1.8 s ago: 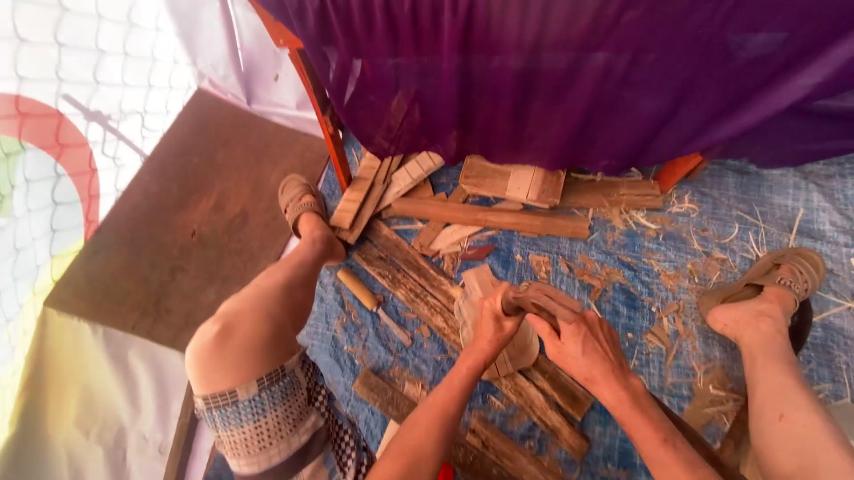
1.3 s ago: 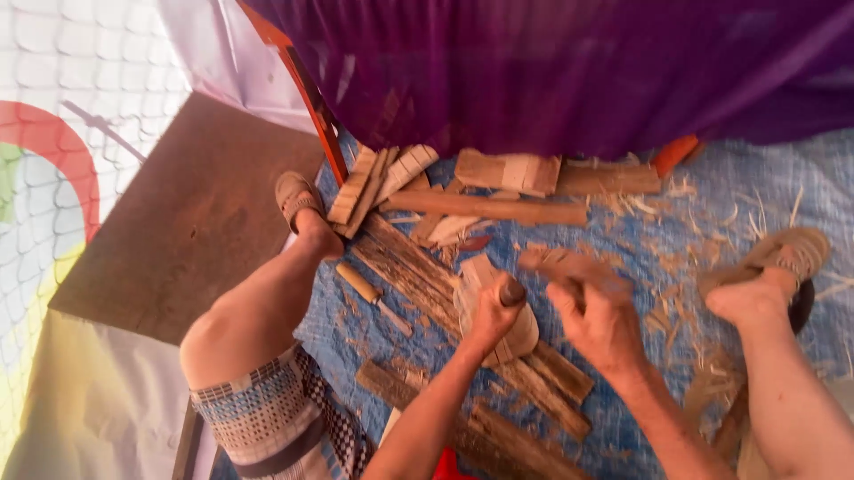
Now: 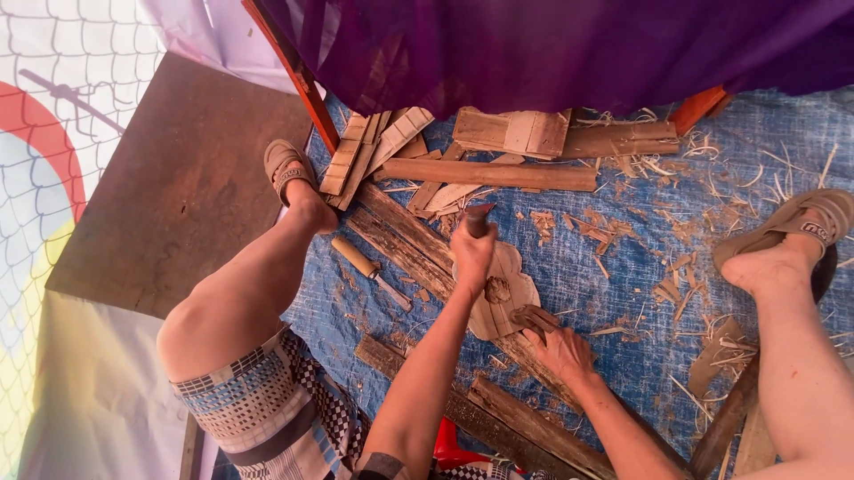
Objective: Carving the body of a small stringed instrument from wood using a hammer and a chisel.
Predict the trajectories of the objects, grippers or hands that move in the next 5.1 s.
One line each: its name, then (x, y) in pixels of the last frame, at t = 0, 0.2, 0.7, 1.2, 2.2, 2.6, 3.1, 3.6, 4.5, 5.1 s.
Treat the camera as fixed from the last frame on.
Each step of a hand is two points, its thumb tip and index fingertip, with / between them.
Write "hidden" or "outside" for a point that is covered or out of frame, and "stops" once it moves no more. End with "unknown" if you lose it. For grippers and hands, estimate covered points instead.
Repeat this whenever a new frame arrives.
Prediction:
claw hammer: (539, 324) (538, 325) (538, 323) (544, 325) (540, 328) (540, 328) (571, 272) (577, 256) (580, 297) (551, 302)
chisel with dark handle: (475, 227) (433, 248) (454, 257) (427, 297) (491, 257) (494, 259) (506, 257) (513, 256) (432, 253) (431, 272)
left hand: (496, 226)/(489, 225) (428, 225)/(423, 228) (479, 243)/(474, 250) (405, 285)/(403, 292) (516, 256)/(507, 257) (517, 258)/(507, 258) (528, 257)/(519, 257) (533, 261)/(523, 258) (450, 249)/(446, 254) (439, 281)/(434, 279)
right hand: (527, 330)/(538, 320) (529, 332)/(533, 316) (532, 329)/(537, 318) (534, 332)/(544, 329) (532, 334)/(541, 319) (531, 333)/(542, 319) (550, 259)/(544, 269) (548, 251)/(549, 243) (563, 300)/(575, 318) (540, 302)/(549, 315)

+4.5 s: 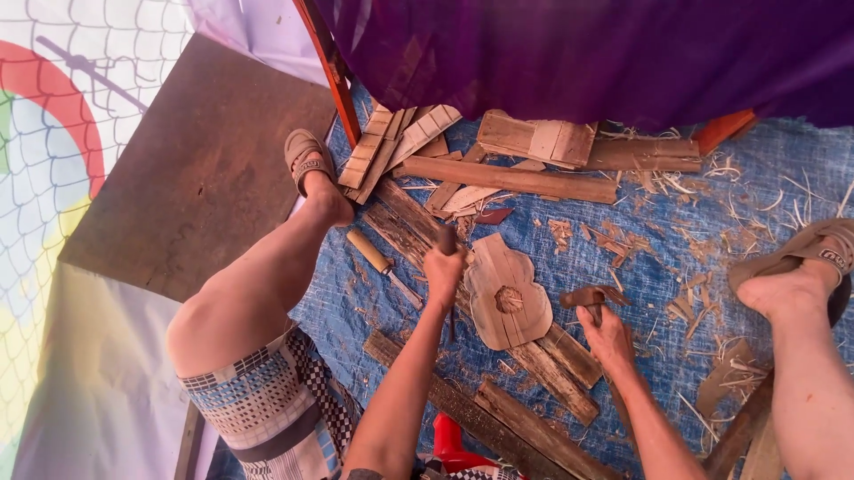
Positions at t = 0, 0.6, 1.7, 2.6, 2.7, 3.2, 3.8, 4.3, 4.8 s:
claw hammer: (594, 307) (563, 309) (567, 310) (568, 278) (598, 282) (617, 273) (590, 273) (557, 312) (597, 313)
chisel with dark handle: (447, 253) (444, 273) (488, 256) (518, 267) (517, 263) (511, 262) (465, 256) (428, 290) (446, 293)
left hand: (466, 251)/(461, 255) (452, 282)/(446, 280) (516, 254)/(500, 263) (543, 268)/(527, 270) (538, 265)/(524, 266) (533, 265)/(520, 266) (489, 244)/(482, 253) (406, 274)/(402, 283) (461, 293)/(446, 293)
right hand: (577, 309)/(588, 328) (553, 310)/(560, 323) (553, 311)/(561, 325) (532, 276)/(537, 266) (543, 268)/(547, 264) (552, 254)/(566, 247) (562, 269)/(576, 304) (544, 316)/(555, 332) (588, 314)/(603, 324)

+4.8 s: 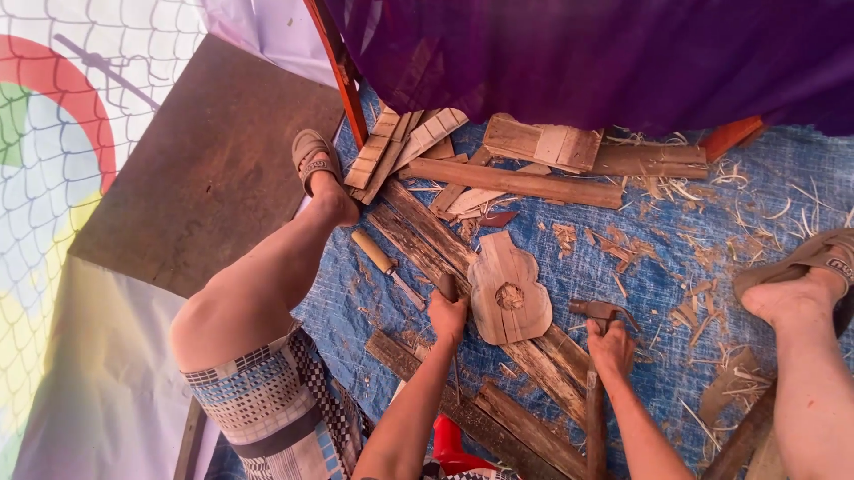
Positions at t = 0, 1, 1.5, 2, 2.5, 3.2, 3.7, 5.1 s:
claw hammer: (600, 321) (613, 346) stops
chisel with dark handle: (448, 296) (435, 330) stops
guitar-shaped wooden piece: (507, 289) (544, 243) (573, 258) (554, 246) (547, 287) (577, 314) (588, 297) (497, 232)
left hand: (464, 297)/(448, 296) (536, 277)/(520, 264) (551, 281)/(536, 275) (556, 276)/(540, 278) (523, 267)/(525, 260) (530, 287)/(526, 280) (529, 271)/(546, 264) (520, 258)/(504, 259)
right hand: (591, 322)/(606, 332) (597, 246)/(622, 240) (535, 262)/(558, 248) (532, 260)/(548, 246) (555, 269)/(561, 245) (571, 275)/(576, 255) (575, 278)/(577, 265) (538, 285)/(543, 273)

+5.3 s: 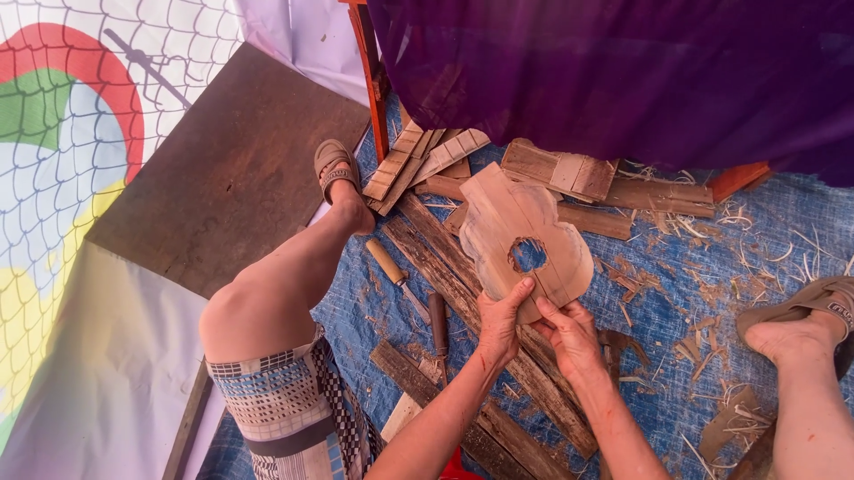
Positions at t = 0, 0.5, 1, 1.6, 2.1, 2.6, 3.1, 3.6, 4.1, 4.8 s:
claw hammer: (614, 360) (614, 360) (614, 360) (614, 360) (614, 360) (614, 360) (614, 360) (611, 362) (651, 289) (607, 288)
chisel with dark handle: (439, 331) (439, 331) (440, 309) (486, 266) (519, 271) (532, 276) (531, 277) (538, 281) stops
guitar-shaped wooden piece: (524, 243) (514, 295) (515, 300) (520, 306) (527, 308) (531, 313) stops
left hand: (531, 276)/(516, 275) (472, 290)/(466, 280) (448, 311)/(424, 302) (506, 260)/(491, 264) (529, 285)/(518, 259) (539, 296)/(527, 271) (541, 294)/(526, 269) (539, 295)/(533, 282) (545, 297)/(528, 287) (547, 298)/(533, 287)
right hand: (542, 300)/(546, 293) (531, 333)/(540, 331) (527, 347)/(538, 359) (529, 347)/(537, 359) (527, 347)/(536, 358) (528, 346)/(536, 358) (527, 346)/(536, 358) (595, 367)/(604, 372) (629, 293)/(647, 288) (583, 310)/(601, 288)

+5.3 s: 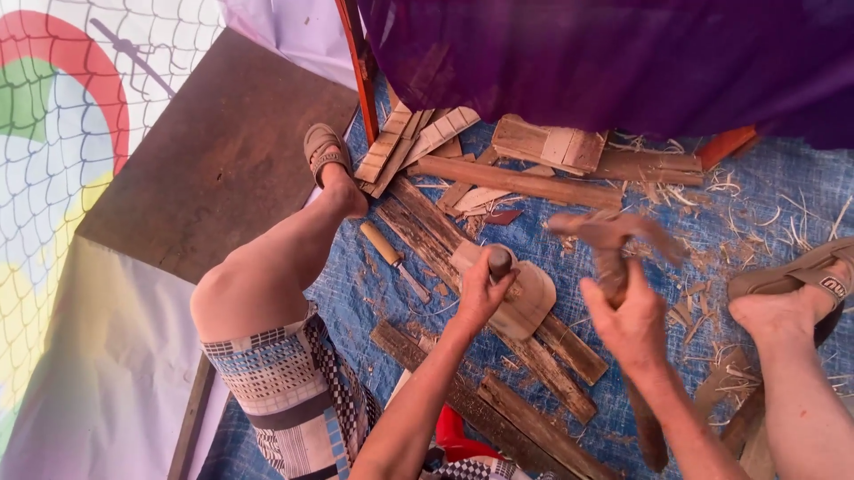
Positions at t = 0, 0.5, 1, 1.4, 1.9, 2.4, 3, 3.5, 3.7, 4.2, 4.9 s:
claw hammer: (611, 267) (601, 270) (564, 326) (557, 321) (550, 314) (538, 319) (537, 320) (537, 321) (560, 297) (578, 267) (558, 265)
chisel with dark handle: (498, 263) (497, 251) (474, 245) (457, 245) (477, 238) (491, 242) (491, 246) (510, 255) (504, 256) (513, 264) (511, 258)
left hand: (523, 270)/(508, 256) (523, 259)/(506, 249) (496, 249)/(477, 240) (481, 238)/(463, 237) (504, 231)/(488, 228) (518, 240)/(499, 226) (521, 248)/(507, 254) (534, 250)/(522, 257) (527, 247)/(517, 255) (533, 258)/(524, 263) (533, 259)/(520, 259)
right hand: (592, 280)/(604, 276) (586, 289)/(600, 290) (580, 352)/(580, 338) (572, 346)/(574, 329) (563, 341)/(564, 330) (551, 345)/(553, 326) (549, 347)/(554, 327) (546, 347)/(550, 329) (567, 324)/(569, 312) (590, 283)/(586, 268) (572, 290)/(569, 265)

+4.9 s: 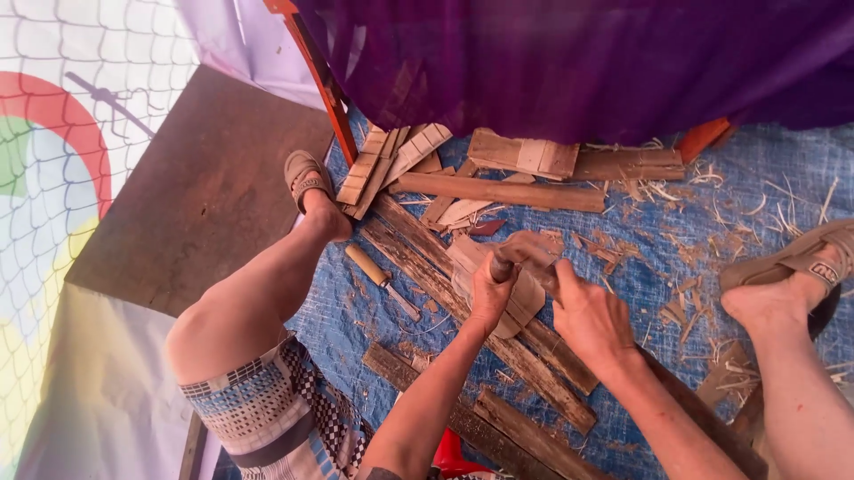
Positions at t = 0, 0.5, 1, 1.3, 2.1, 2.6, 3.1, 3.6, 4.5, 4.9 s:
claw hammer: (544, 273) (547, 307) (550, 312) (589, 255) (574, 264) (556, 316) (559, 316) (593, 336) (591, 379) (591, 379)
chisel with dark handle: (500, 268) (463, 290) (462, 269) (498, 255) (499, 259) (463, 241) (422, 293) (397, 287) (408, 321) (408, 321)
guitar-shaped wooden piece: (504, 289) (504, 289) (504, 289) (504, 289) (504, 289) (504, 289) (504, 289) (504, 289) (510, 267) (430, 299)
left hand: (523, 267)/(510, 268) (493, 276)/(487, 284) (498, 266)/(484, 268) (527, 259)/(514, 265) (528, 263)/(514, 263) (488, 234)/(483, 244) (391, 278)/(397, 289) (414, 284)/(386, 266) (496, 263)/(490, 259) (498, 274)/(498, 255)
right hand: (561, 297)/(556, 272) (563, 341)/(559, 320) (563, 340)/(565, 324) (580, 280)/(593, 272) (573, 291)/(579, 275) (571, 345)/(570, 329) (569, 341)/(568, 332) (584, 356)/(593, 362) (591, 296)/(584, 289) (538, 292)/(546, 268)

